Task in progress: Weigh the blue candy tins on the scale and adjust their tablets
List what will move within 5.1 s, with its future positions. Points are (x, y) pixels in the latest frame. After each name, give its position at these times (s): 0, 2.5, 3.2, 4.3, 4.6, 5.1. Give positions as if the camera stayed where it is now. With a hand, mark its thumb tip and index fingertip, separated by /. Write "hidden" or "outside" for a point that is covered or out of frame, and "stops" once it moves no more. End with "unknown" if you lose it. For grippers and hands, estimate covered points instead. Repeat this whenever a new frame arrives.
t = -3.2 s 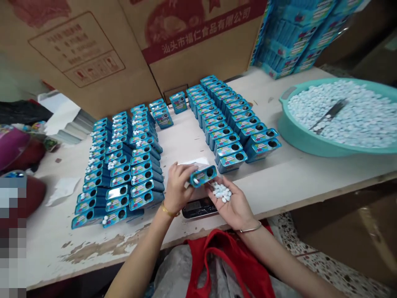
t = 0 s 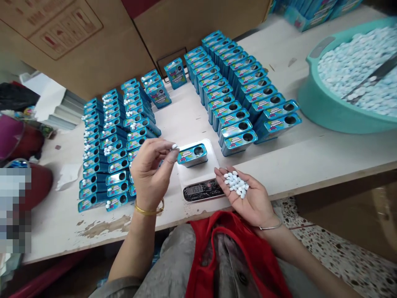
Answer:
blue candy tin: (159, 94) (154, 90) (196, 155) (191, 157) stops
handful of white and blue tablets: (236, 184) (243, 175) (248, 198) (240, 202) (230, 186) (226, 179)
left hand: (178, 153)/(177, 149) (156, 93)/(156, 91) (198, 157)/(194, 155) (236, 207)/(236, 206) (225, 193)/(227, 189) (215, 173)/(219, 171)
right hand: (236, 174)/(231, 168) (239, 169)/(237, 160) (246, 186)/(241, 179) (233, 190)/(227, 182) (225, 174)/(219, 166) (224, 168)/(221, 161)

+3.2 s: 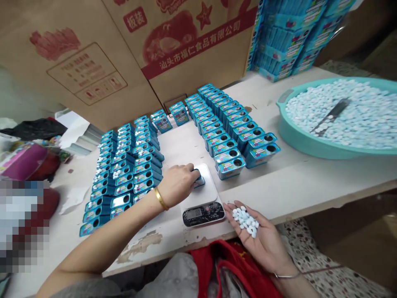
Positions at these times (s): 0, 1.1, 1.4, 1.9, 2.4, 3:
handful of white and blue tablets: (246, 221) (239, 226) (227, 209) (223, 201) (239, 204) (242, 209)
left hand: (197, 180)/(194, 179) (234, 231)/(235, 230) (221, 215)/(224, 211) (211, 194)/(213, 193) (172, 172)/(175, 168) (168, 177)/(170, 175)
right hand: (243, 209)/(238, 202) (231, 213)/(225, 205) (222, 196)/(216, 189) (221, 191)/(216, 184) (239, 195)/(233, 188) (242, 200)/(236, 192)

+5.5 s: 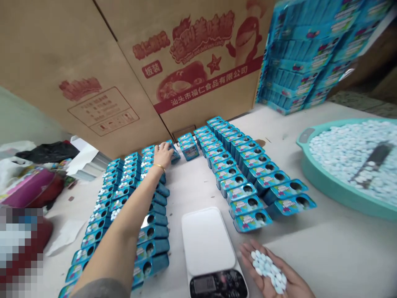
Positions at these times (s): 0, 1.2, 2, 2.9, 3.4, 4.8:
blue candy tin: (172, 154) (211, 234) (211, 234) (211, 234) (211, 234) (209, 232)
handful of white and blue tablets: (269, 271) outside (258, 297) (281, 290) (276, 291) (259, 295)
left hand: (172, 156)/(173, 155) outside (225, 257)/(230, 258) (191, 252)/(191, 242) (200, 249)/(199, 246) (214, 237)/(210, 216)
right hand: (264, 257)/(255, 246) outside/(270, 295) (252, 273)/(243, 261) (276, 271)/(265, 254) (271, 271)/(260, 256) (252, 269)/(242, 261)

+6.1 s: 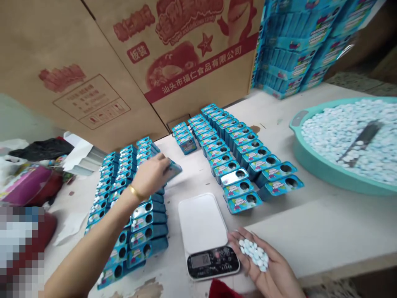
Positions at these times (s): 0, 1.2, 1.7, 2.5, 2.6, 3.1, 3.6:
blue candy tin: (171, 171) (199, 219) (199, 219) (208, 226) (202, 227) (196, 235) (193, 237)
handful of white and blue tablets: (254, 254) hidden (279, 286) (232, 255) (230, 249) (227, 247) (223, 250)
left hand: (174, 168)/(168, 170) (177, 128)/(180, 121) (165, 208)/(168, 196) (206, 233)/(204, 219) (204, 239)/(211, 230) (200, 248)/(214, 250) (197, 250)/(210, 255)

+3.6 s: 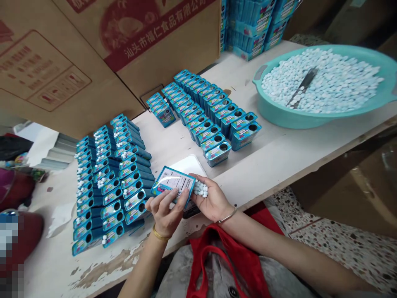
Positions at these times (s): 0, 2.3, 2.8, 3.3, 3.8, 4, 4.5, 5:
blue candy tin: (175, 186) (182, 177) (182, 177) (179, 179) (175, 183) (175, 183) (175, 183) (182, 185)
handful of white and blue tablets: (200, 190) hidden (183, 170) (190, 169) (198, 169) (209, 181) (194, 179) (201, 193)
left hand: (180, 196)/(189, 193) (169, 206)/(162, 196) (172, 216)/(171, 208) (174, 215)/(174, 208) (174, 217)/(175, 211) (175, 217)/(176, 211) (178, 203)/(161, 190) (178, 193)/(182, 180)

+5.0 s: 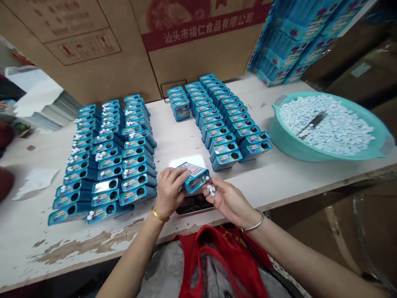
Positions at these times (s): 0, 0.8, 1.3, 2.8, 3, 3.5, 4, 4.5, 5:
blue candy tin: (192, 177) (182, 117) stops
blue candy tin: (137, 196) (137, 196) (137, 196) (137, 196) (137, 196) (137, 196) (187, 171) (181, 172) (192, 176)
handful of white and blue tablets: (211, 190) (218, 193) (222, 195) (231, 219) (228, 207) (210, 191) (207, 184) (204, 184) (211, 183)
left hand: (183, 185)/(192, 173) (184, 122)/(177, 114) (185, 149)/(181, 137) (164, 196)/(163, 194) (165, 197)/(164, 194) (185, 186)/(175, 167) (184, 180)/(195, 177) (179, 183)/(191, 181) (185, 181)/(188, 171)
right hand: (210, 176)/(208, 180) (217, 181)/(211, 182) (221, 188)/(216, 185) (227, 210)/(223, 206) (222, 199)/(219, 195) (206, 180)/(203, 183) (207, 171)/(206, 173) (204, 172)/(200, 173) (209, 173)/(206, 174)

